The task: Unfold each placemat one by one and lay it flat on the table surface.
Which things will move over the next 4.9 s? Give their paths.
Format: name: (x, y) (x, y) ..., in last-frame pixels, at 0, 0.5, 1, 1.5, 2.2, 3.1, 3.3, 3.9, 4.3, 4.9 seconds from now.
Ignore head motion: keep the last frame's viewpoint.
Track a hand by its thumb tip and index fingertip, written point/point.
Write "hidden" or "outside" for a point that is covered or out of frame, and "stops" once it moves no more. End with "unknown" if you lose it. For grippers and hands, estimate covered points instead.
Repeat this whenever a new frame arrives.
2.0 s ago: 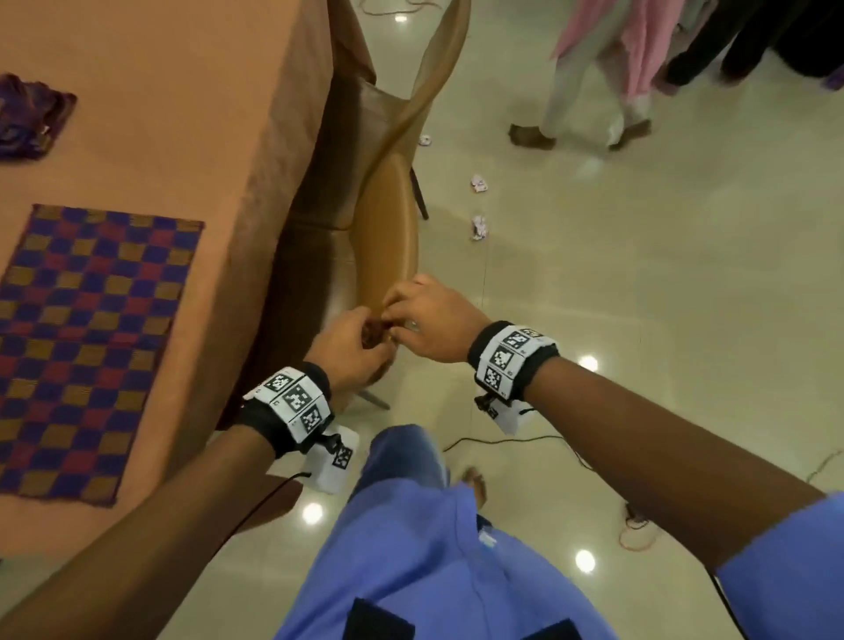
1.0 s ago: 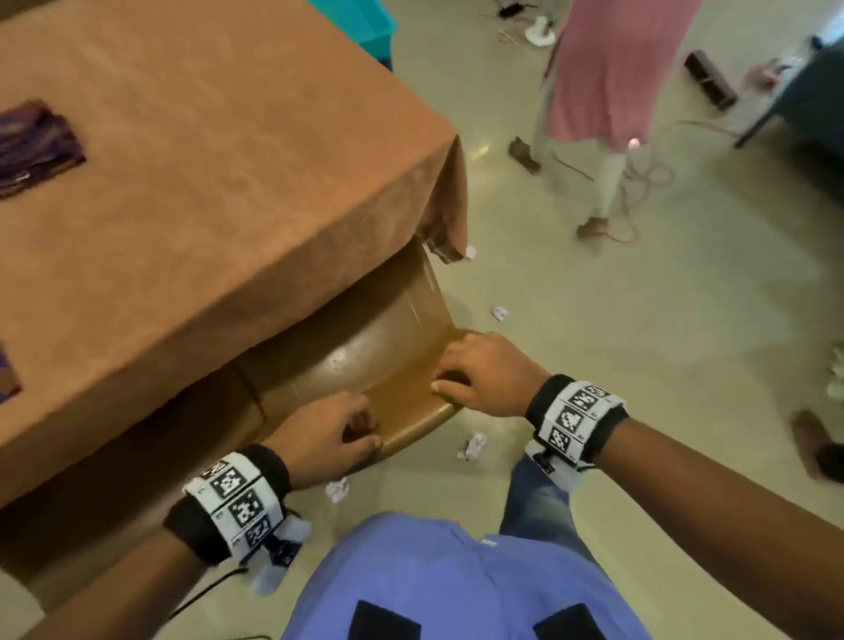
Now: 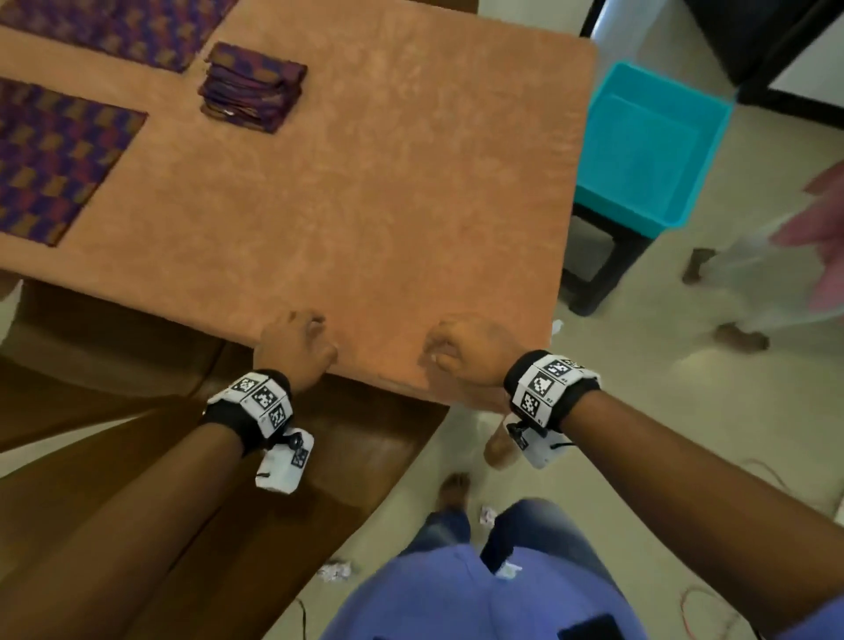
purple checkered placemat: (255, 79) (255, 79) (244, 73) (224, 28) (253, 220) (213, 204) (200, 155) (252, 155) (203, 131) (296, 220)
left hand: (337, 348)/(323, 325) (282, 272)/(245, 241) (283, 274)/(246, 239) (282, 271)/(248, 240) (227, 288)/(216, 273) (120, 209)/(135, 185) (109, 128)/(95, 89) (317, 201)/(287, 176) (119, 194)/(116, 173) (325, 298)/(331, 290)
right hand: (437, 356)/(429, 352) (292, 157)/(292, 149) (274, 98)/(265, 85) (237, 10)/(228, 8) (247, 273)/(243, 263) (242, 157)/(236, 158) (253, 91)/(250, 103) (306, 125)/(294, 121) (245, 83)/(228, 77) (376, 170)/(368, 169)

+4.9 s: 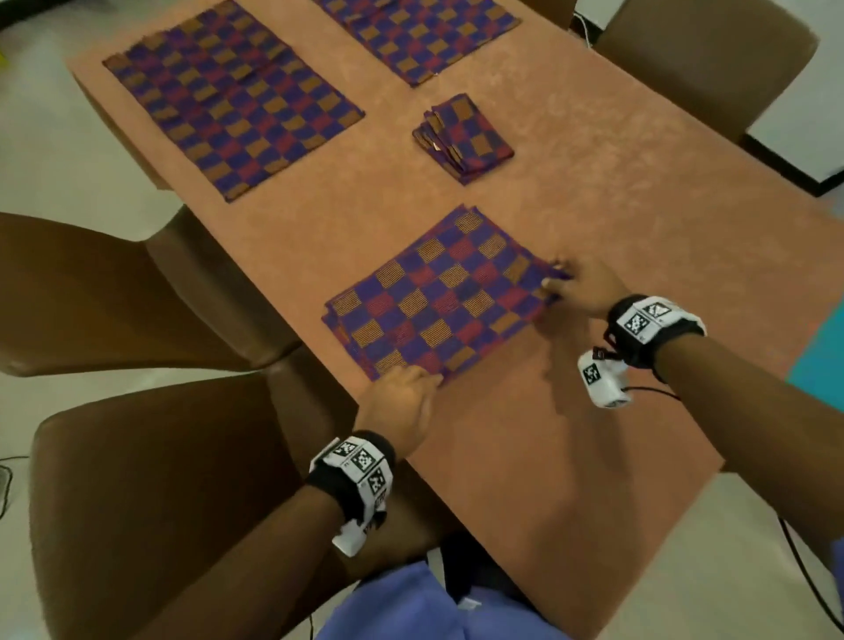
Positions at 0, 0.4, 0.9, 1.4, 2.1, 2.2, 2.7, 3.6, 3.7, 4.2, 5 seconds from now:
purple checkered placemat: (442, 298) (530, 373) (569, 432) (561, 436) (439, 325) (427, 310) (415, 297) (427, 313) (427, 311) (471, 356) (487, 384)
left hand: (428, 393)/(437, 381) (538, 477)/(551, 468) (518, 429)/(512, 402) (499, 431)/(504, 425) (320, 266)/(315, 263) (299, 242)/(294, 237) (383, 359)/(366, 376) (456, 454)/(418, 425) (459, 458)/(419, 430) (523, 541)/(508, 517) (464, 313)/(460, 268)
right hand: (547, 280)/(540, 279) (645, 380)/(638, 357) (632, 378)/(616, 345) (595, 344)/(577, 332) (441, 181)/(436, 176) (424, 155)/(415, 150) (540, 278)/(538, 262) (587, 333)/(572, 300) (593, 339)/(574, 315) (649, 391)/(631, 373) (478, 181)/(472, 162)

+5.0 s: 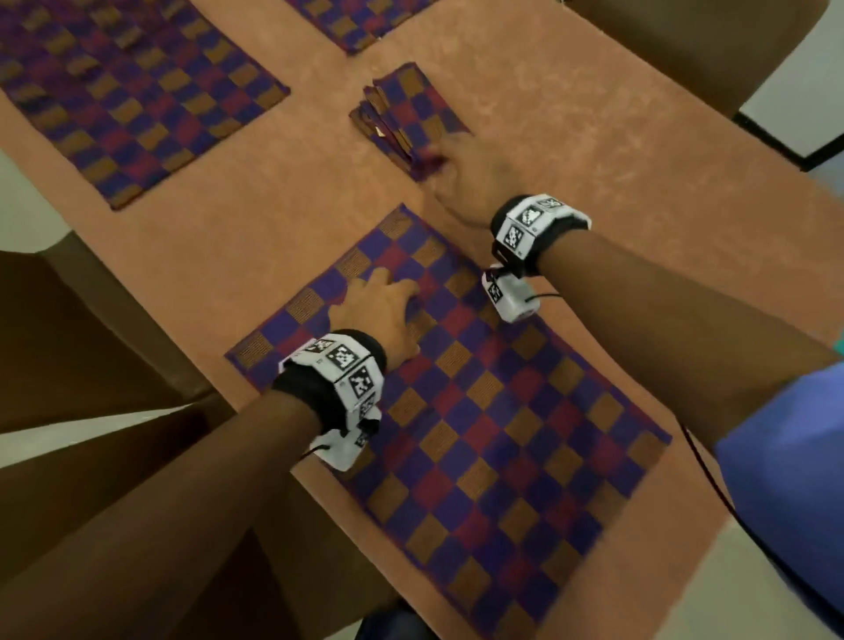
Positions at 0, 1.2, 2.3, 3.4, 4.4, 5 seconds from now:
purple checkered placemat: (410, 119) (538, 243) (578, 309) (642, 234) (667, 258) (553, 146)
left hand: (422, 351)/(416, 292) (617, 258)/(627, 274) (611, 276)/(597, 259) (699, 134)/(687, 85) (636, 247)/(629, 249) (484, 51)/(447, 43)
right hand: (436, 181)/(429, 156) (674, 316)/(631, 290) (691, 247)/(688, 243) (807, 182)/(797, 187) (756, 169)/(755, 185) outside

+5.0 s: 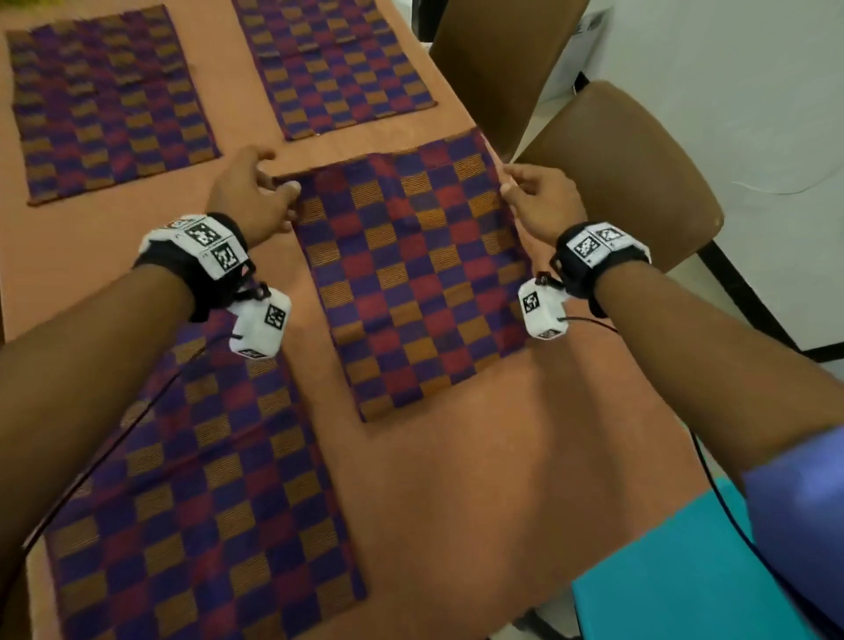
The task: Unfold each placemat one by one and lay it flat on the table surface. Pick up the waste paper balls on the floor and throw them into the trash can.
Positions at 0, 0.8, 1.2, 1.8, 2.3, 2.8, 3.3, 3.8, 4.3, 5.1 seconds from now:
purple checkered placemat: (409, 271) (418, 283) (434, 312) (485, 364) (483, 367) (483, 367) (483, 367) (483, 367) (483, 367) hidden
left hand: (296, 185)/(278, 168) (376, 406)/(355, 379) (399, 425)/(402, 411) (472, 511)/(477, 498) (458, 387)/(441, 327) (451, 391)/(432, 293) (444, 387)/(435, 331) (460, 598)/(456, 527) outside outside
right hand: (504, 187)/(502, 175) (542, 316)/(536, 314) (575, 365)/(562, 329) (640, 421)/(627, 401) (489, 345)/(473, 315) (458, 277)/(458, 237) (525, 342)/(529, 303) (547, 547)/(542, 496) outside (444, 626)/(449, 596)

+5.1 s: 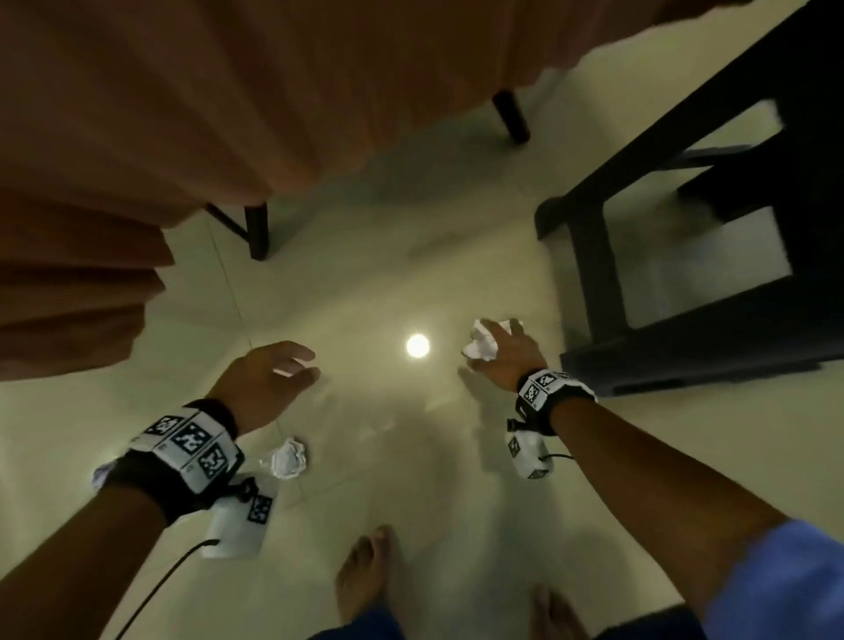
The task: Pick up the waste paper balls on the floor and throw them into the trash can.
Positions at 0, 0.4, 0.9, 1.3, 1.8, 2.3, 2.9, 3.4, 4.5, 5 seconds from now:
crumpled paper ball: (485, 340) (400, 404) (283, 468) (285, 473) outside outside hidden hidden hidden hidden
crumpled paper ball: (286, 458) (286, 458) (260, 455) hidden hidden hidden hidden hidden hidden hidden
crumpled paper ball with blue ink: (103, 475) (103, 475) (101, 475) (136, 529) outside outside outside outside outside outside
left hand: (318, 371)/(316, 366) (271, 451)/(272, 444) (159, 490)/(116, 466) (122, 541)/(116, 530) outside outside outside outside outside outside
right hand: (467, 362)/(474, 331) (387, 411)/(396, 409) (281, 478)/(272, 471) (260, 493)/(253, 494) outside outside outside outside outside outside

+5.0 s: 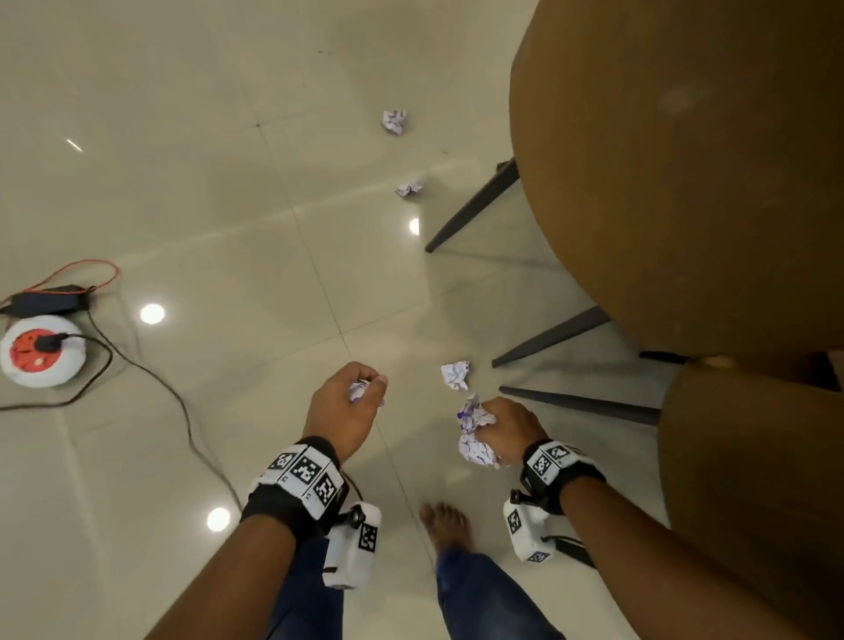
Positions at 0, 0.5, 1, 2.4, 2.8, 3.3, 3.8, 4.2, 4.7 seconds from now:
crumpled paper ball with blue ink: (359, 389) (353, 353) (305, 320) (352, 38) outside outside outside outside (593, 6)
crumpled paper ball: (476, 450) (446, 394) (380, 377) (383, 175) (382, 195) (394, 4) outside (517, 16) (512, 51)
elongated crumpled paper ball: (472, 416) (446, 372) (374, 347) (398, 151) (397, 180) outside outside (534, 11) (522, 52)
crumpled paper ball: (455, 375) (458, 368) (388, 350) hidden hidden hidden hidden hidden hidden
crumpled paper ball: (394, 121) (394, 121) (394, 121) (394, 121) (390, 122) outside outside outside hidden
crumpled paper ball: hidden hidden (530, 68) (530, 68) (530, 68) (530, 68) (530, 68) (527, 69) (505, 99)
left hand: (381, 379)/(382, 388) (369, 349)/(367, 355) (325, 318)/(323, 324) (362, 44)/(363, 46) (381, 127)/(391, 126) outside outside outside (590, 10)/(618, 2)
right hand: (475, 434)/(479, 441) (441, 379)/(442, 383) (381, 361)/(377, 329) (392, 148)/(405, 146) (392, 177)/(399, 176) outside outside outside/(540, 11) (521, 44)/(531, 50)

